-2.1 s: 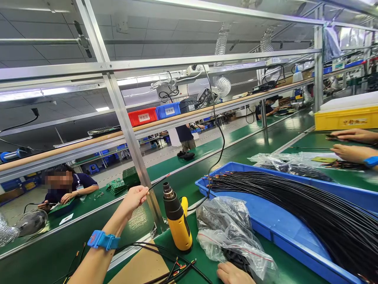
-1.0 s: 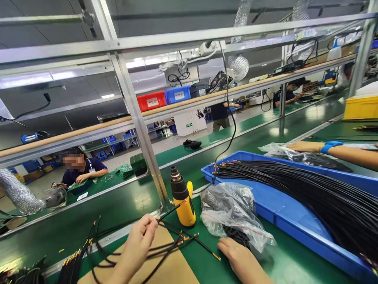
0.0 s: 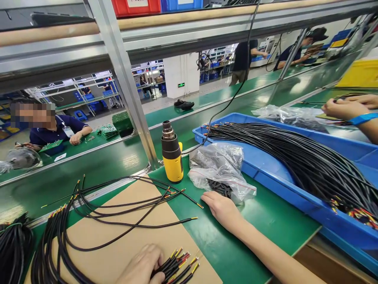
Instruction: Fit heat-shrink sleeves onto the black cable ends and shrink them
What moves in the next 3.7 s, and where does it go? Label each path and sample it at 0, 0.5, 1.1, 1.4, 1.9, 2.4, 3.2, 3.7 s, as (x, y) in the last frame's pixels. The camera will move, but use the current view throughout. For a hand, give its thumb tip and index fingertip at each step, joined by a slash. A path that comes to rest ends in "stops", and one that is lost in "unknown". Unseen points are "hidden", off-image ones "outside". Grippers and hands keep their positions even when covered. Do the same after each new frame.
black cable with coloured wire ends: (145, 276) (107, 269) (114, 256) (116, 245) (113, 249) (106, 247) (99, 245) (102, 245)
short black heat-shrink sleeve: hidden (188, 200) (161, 197) (160, 198) (160, 199) (144, 206) (133, 206) (132, 206)
left hand: (158, 277)/(163, 272) (139, 222)/(144, 221) (159, 207)/(164, 208) (160, 208)/(162, 215) (157, 207)/(162, 207) (146, 211)/(147, 209) (134, 206)/(140, 219) (134, 206)/(142, 208)
right hand: (208, 200)/(202, 203) (194, 202)/(188, 202) (163, 199)/(164, 196) (161, 200)/(162, 198) (158, 202)/(162, 200) (145, 197)/(150, 199) (128, 207)/(133, 204) (129, 205)/(134, 204)

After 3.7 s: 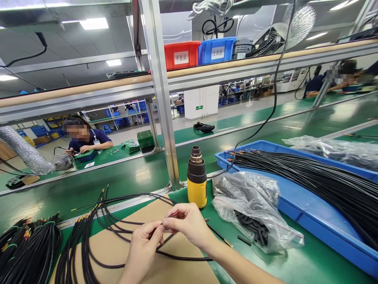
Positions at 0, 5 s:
black cable with coloured wire ends: (136, 259) (121, 167)
short black heat-shrink sleeve: (164, 224) (191, 138)
left hand: (165, 225)/(171, 228) (174, 146)/(173, 152)

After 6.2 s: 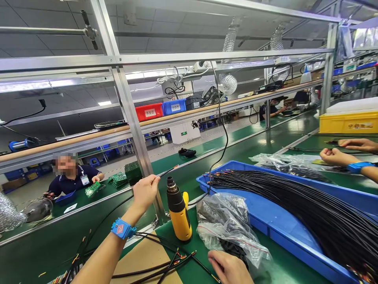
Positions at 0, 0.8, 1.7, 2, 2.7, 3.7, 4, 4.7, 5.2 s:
black cable with coloured wire ends: (109, 215) (112, 215) (160, 269) (139, 262) stops
short black heat-shrink sleeve: (169, 171) (169, 169) outside outside outside hidden hidden hidden hidden
short black heat-shrink sleeve: hidden hidden hidden hidden (211, 277) (168, 252) (167, 253) (165, 257) (164, 262)
left hand: (158, 178)/(159, 182) (160, 174)/(159, 185) outside outside outside (165, 265)/outside (165, 265)/(172, 281) stops
right hand: (214, 258)/(209, 263) (213, 257)/(210, 263) (238, 272)/(236, 275) (239, 270)/(236, 274) (209, 271)/(205, 268) (167, 252)/(168, 247) (166, 252)/(168, 248) (166, 252)/(169, 253) (165, 253)/(169, 256)

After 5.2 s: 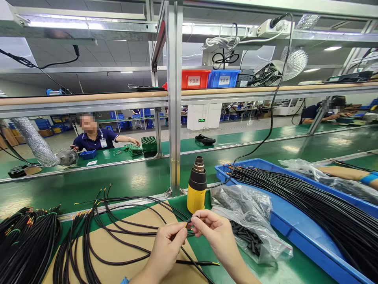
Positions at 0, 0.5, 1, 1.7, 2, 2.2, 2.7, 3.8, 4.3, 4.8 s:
black cable with coloured wire ends: (148, 256) (146, 257) (139, 260) (138, 255) (139, 254) (139, 253) (147, 246) (149, 239) (147, 241) (144, 232)
short black heat-shrink sleeve: (189, 224) (184, 226) (173, 227) (169, 221) (170, 221) (169, 221) (170, 221) (170, 219) (169, 220) (183, 213)
left hand: (187, 227)/(193, 241) (185, 237)/(188, 230) (171, 231)/(172, 238) (167, 225)/(169, 233) (168, 223)/(168, 233) (168, 223)/(168, 234) (168, 224)/(168, 233) (168, 223)/(168, 230) (167, 224)/(166, 230) unknown
right hand: (192, 218)/(192, 220) (186, 219)/(190, 224) (174, 219)/(181, 221) (171, 220)/(171, 218) (171, 220)/(170, 217) (171, 223)/(170, 219) (171, 222)/(172, 219) (171, 219)/(173, 217) (170, 220)/(173, 218) (184, 213)/(185, 211)

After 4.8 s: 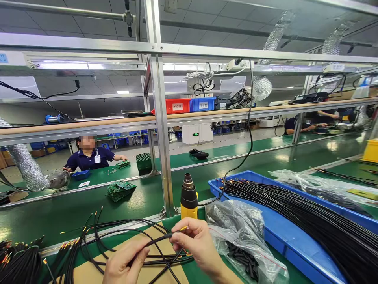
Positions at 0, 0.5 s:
black cable with coloured wire ends: (130, 259) (125, 203)
short black heat-shrink sleeve: (169, 235) (181, 176)
right hand: (170, 235)/(172, 233) (193, 218)/(191, 211)

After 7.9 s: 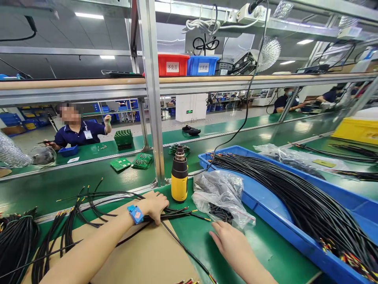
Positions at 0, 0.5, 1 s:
black cable with coloured wire ends: (164, 225) (159, 220) hidden
bunch of sleeved black cables: (127, 205) (117, 212) (12, 133)
left hand: (159, 225)/(166, 211) (153, 210)/(159, 206) (26, 92)/(22, 87)

